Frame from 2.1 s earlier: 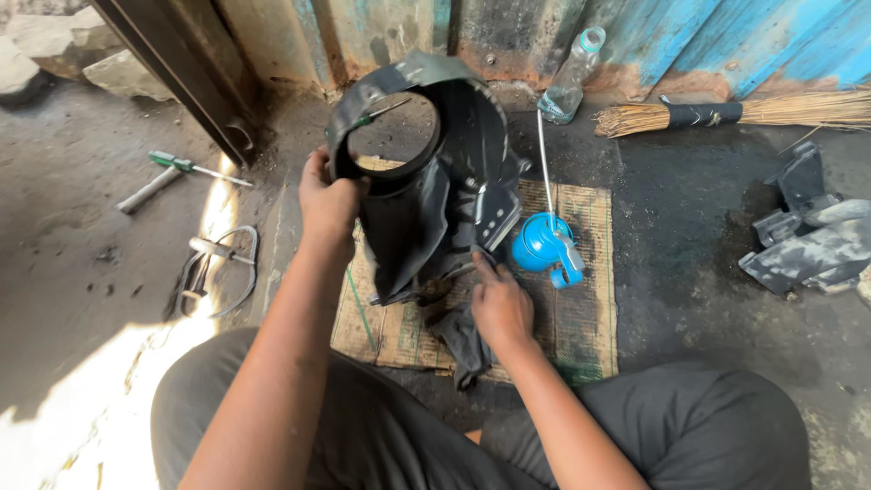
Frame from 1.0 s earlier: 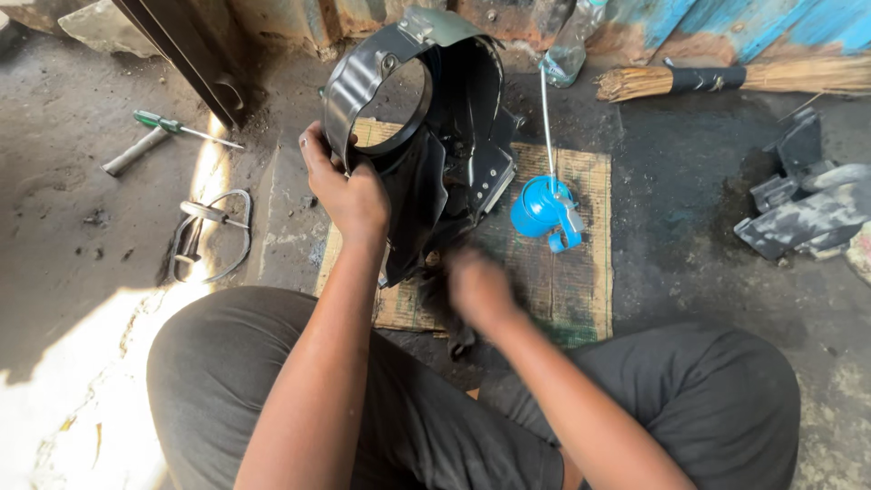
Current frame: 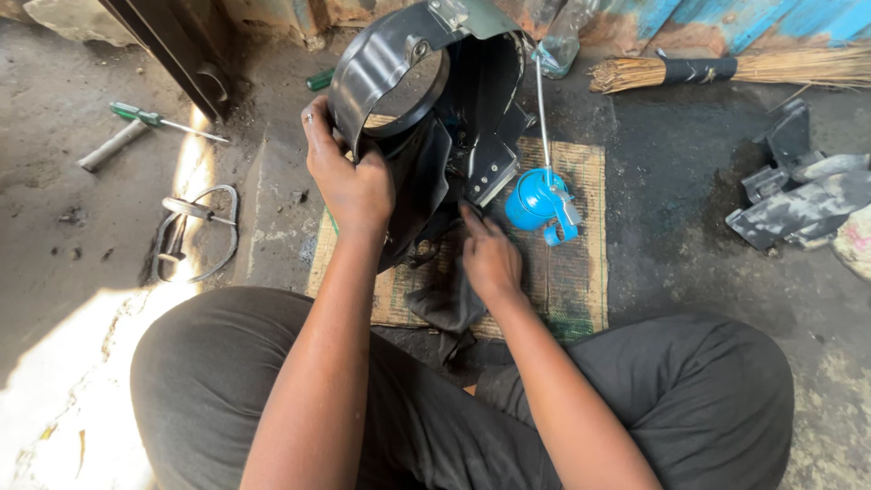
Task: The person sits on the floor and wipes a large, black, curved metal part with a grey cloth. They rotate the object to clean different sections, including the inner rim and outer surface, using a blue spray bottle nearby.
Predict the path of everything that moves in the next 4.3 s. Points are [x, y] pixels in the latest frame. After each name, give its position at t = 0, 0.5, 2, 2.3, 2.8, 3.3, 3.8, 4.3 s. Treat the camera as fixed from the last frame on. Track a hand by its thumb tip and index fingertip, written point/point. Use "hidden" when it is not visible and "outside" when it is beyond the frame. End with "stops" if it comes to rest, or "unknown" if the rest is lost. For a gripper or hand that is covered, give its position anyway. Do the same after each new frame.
black curved metal housing: [429, 133] [439, 135] [448, 126] [446, 124] [443, 123] [448, 122] [443, 113] [446, 113]
grey cloth: [449, 297] [446, 302] [434, 309] [437, 310] [440, 305] stops
left hand: [363, 151]/[334, 94] [366, 146]/[338, 82] [368, 137]/[345, 80] [365, 135]/[342, 80] [364, 138]/[340, 75] [367, 138]/[348, 76] [360, 127]/[339, 70] [359, 131]/[331, 70]
right hand: [473, 243]/[467, 206] [463, 245]/[456, 216] [449, 247]/[437, 218] [458, 250]/[446, 221] [464, 235]/[453, 205] [462, 235]/[442, 202] [463, 247]/[438, 212] [461, 224]/[464, 183]

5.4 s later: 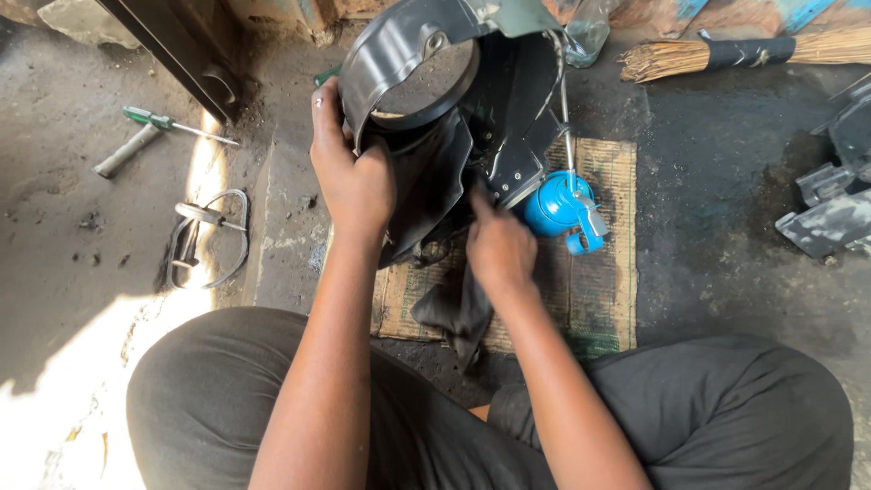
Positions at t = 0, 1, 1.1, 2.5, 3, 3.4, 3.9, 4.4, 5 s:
black curved metal housing: [456, 125] [456, 116] [450, 115] [427, 140] [432, 139] [435, 139] [438, 141] stops
grey cloth: [456, 306] [454, 300] [449, 302] [428, 313] [427, 316] [426, 319] [428, 334] [412, 331] [411, 331]
left hand: [368, 151]/[342, 78] [356, 143]/[332, 78] [354, 140]/[330, 74] [326, 149]/[317, 97] [333, 147]/[332, 100] [339, 148]/[337, 104] [338, 150]/[340, 106] [337, 152]/[334, 105] [343, 150]/[343, 107]
right hand: [477, 225]/[475, 188] [468, 231]/[465, 197] [460, 243]/[451, 207] [458, 278]/[444, 233] [453, 281]/[432, 244] [447, 283]/[432, 248] [422, 271]/[416, 229] [416, 293]/[417, 244] [436, 291]/[430, 245]

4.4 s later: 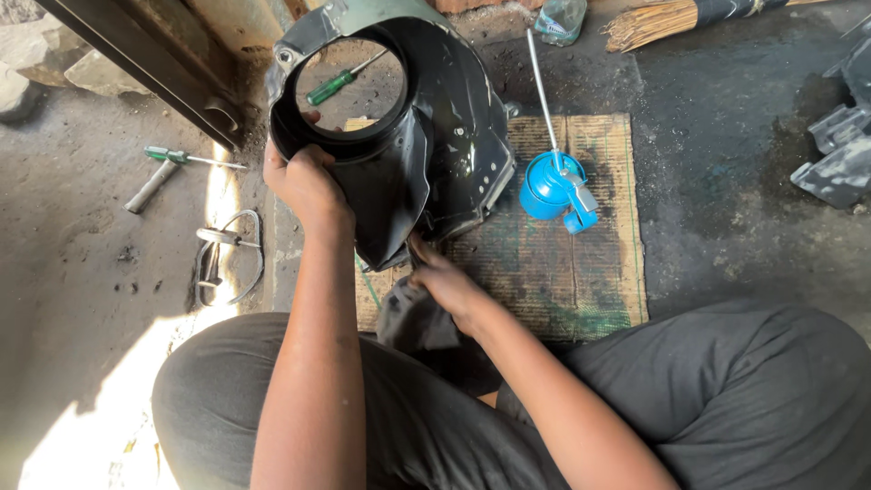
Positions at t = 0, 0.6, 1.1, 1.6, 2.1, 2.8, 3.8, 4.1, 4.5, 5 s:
black curved metal housing: [408, 139] [415, 139] [412, 137] [412, 138] [406, 158] [407, 210] [438, 180] [441, 172] [448, 168] [439, 194]
grey cloth: [419, 320] [417, 319] [419, 316] [415, 319] [429, 317] [459, 347] [472, 340] [462, 347] [456, 343] [447, 354]
left hand: [321, 158]/[313, 117] [326, 156]/[322, 117] [324, 156]/[318, 114] [326, 158]/[319, 116] [323, 158]/[321, 140] [327, 200]/[332, 197] [350, 158]/[349, 146] [356, 147]/[352, 133] [365, 146]/[376, 134] [365, 163]/[372, 160]
right hand: [418, 283]/[417, 238] [436, 279]/[427, 237] [445, 270]/[431, 234] [435, 264]/[426, 224] [450, 246]/[442, 219] [459, 288]/[433, 273] [488, 278]/[475, 235] [476, 290]/[462, 258] [456, 287]/[439, 268] [449, 282]/[451, 286]

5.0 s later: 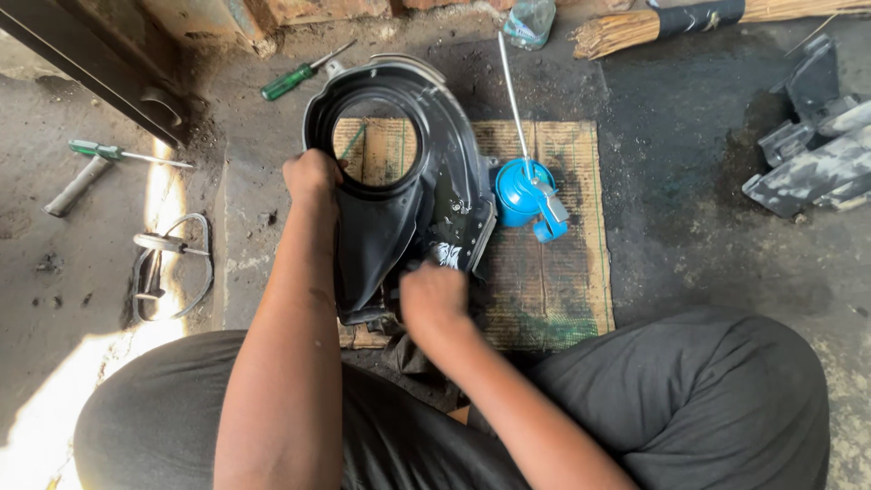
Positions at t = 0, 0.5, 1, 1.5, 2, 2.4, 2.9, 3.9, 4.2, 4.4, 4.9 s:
grey cloth: [419, 361] [443, 342] [444, 348] [439, 341] [441, 347] [436, 350] [439, 348] [438, 350] [436, 350] stops
left hand: [327, 167]/[334, 164] [322, 169]/[334, 170] [328, 172]/[340, 173] stops
right hand: [419, 288]/[421, 291] [438, 278]/[429, 270] [436, 296]/[404, 284] [447, 294]/[404, 299] [444, 298]/[402, 298] [450, 308]/[414, 313] [441, 289]/[414, 277] [427, 289]/[410, 289] [420, 291]/[404, 290] [424, 294]/[396, 296] [418, 293]/[401, 288]

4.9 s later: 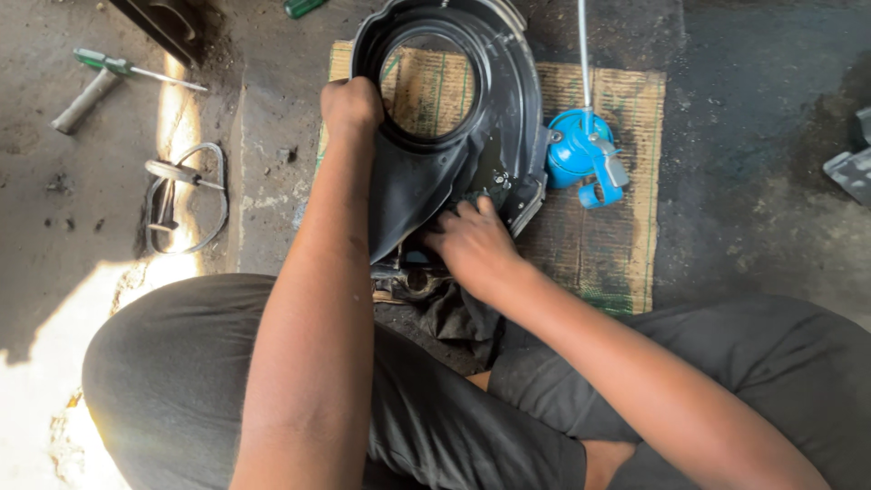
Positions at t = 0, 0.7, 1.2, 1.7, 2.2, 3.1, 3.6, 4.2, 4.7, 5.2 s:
black curved metal housing: [452, 147] [452, 136] [453, 138] [463, 129] [441, 127] [391, 120] [511, 50] [423, 185] outside [453, 137]
grey cloth: [459, 313] [464, 304] [465, 303] [482, 290] [522, 296] [558, 315] [602, 286] outside outside [722, 265]
left hand: [361, 93]/[373, 97] [357, 91]/[360, 96] [359, 93]/[368, 96] [364, 82]/[357, 92] [332, 98]/[335, 93] [331, 214]/[288, 178] [413, 221]/[360, 106] [377, 203]/[415, 161] [313, 208]/outside [172, 158]/[132, 35]
right hand: [448, 246]/[429, 239] [475, 244]/[455, 237] [490, 264]/[474, 249] [504, 220]/[489, 201] [576, 234]/[563, 187] [572, 243]/[568, 220] [712, 186]/[677, 196] outside unknown

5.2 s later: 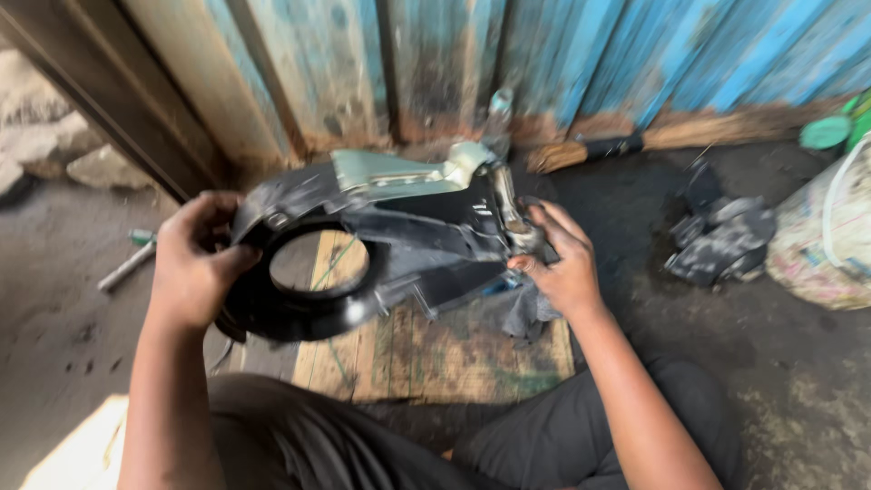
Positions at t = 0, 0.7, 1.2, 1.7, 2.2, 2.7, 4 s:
black curved metal housing: [381, 245] [374, 267] [374, 265] [377, 265] [384, 267] [389, 267] [393, 265]
grey cloth: [531, 305] [472, 346] [468, 350] [477, 357] [436, 370] [442, 362] [435, 354]
left hand: [253, 257]/[248, 211] [318, 281]/[321, 221] [322, 278]/[336, 211] [324, 281]/[340, 213] [332, 286]/[345, 213] [336, 283]/[349, 212] [340, 281]/[352, 212]
right hand: [509, 259]/[533, 208] [450, 306]/[434, 268] [451, 309]/[434, 272] [454, 317]/[444, 276] [448, 327]/[441, 287] [446, 313]/[439, 277] [441, 309]/[434, 277]

